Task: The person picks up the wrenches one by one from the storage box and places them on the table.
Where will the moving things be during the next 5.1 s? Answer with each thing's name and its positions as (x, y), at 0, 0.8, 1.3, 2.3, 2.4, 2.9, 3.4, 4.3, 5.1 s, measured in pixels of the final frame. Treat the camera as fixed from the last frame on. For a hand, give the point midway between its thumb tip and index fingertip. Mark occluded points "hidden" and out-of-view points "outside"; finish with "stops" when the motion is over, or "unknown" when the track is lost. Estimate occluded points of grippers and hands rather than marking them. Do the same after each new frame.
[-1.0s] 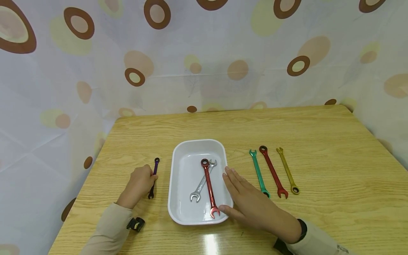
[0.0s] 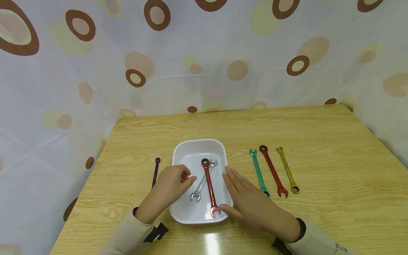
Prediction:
red combination wrench: (210, 187) (210, 187) (210, 187) (208, 187) (208, 187) (207, 186) (206, 183) (203, 170) (160, 165)
left hand: (197, 176) (214, 190) (217, 192) (212, 194) (212, 195) (210, 193) (210, 188) (209, 177) (168, 169)

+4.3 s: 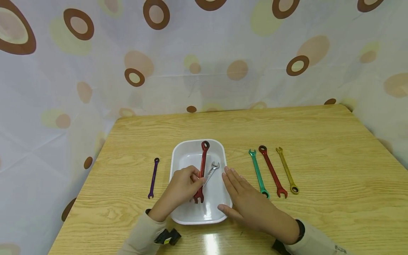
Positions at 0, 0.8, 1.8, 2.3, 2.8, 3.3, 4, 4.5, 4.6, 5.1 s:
red combination wrench: (202, 171) (159, 165) (144, 173) (144, 173) (144, 174) (144, 174) (143, 174) (143, 174) (143, 174) (143, 170)
left hand: (207, 178) (167, 170) (151, 178) (151, 179) (151, 180) (151, 180) (150, 181) (150, 181) (150, 180) (164, 166)

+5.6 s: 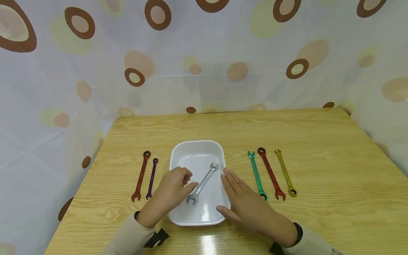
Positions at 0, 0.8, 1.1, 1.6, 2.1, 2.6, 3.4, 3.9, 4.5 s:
silver open-end wrench: (203, 183) (203, 183) (203, 184) (206, 185) (207, 186) (206, 178) (152, 159) (132, 168) (131, 173)
left hand: (199, 180) (204, 188) (204, 189) (207, 190) (209, 190) (208, 184) (159, 163) (140, 172) (138, 177)

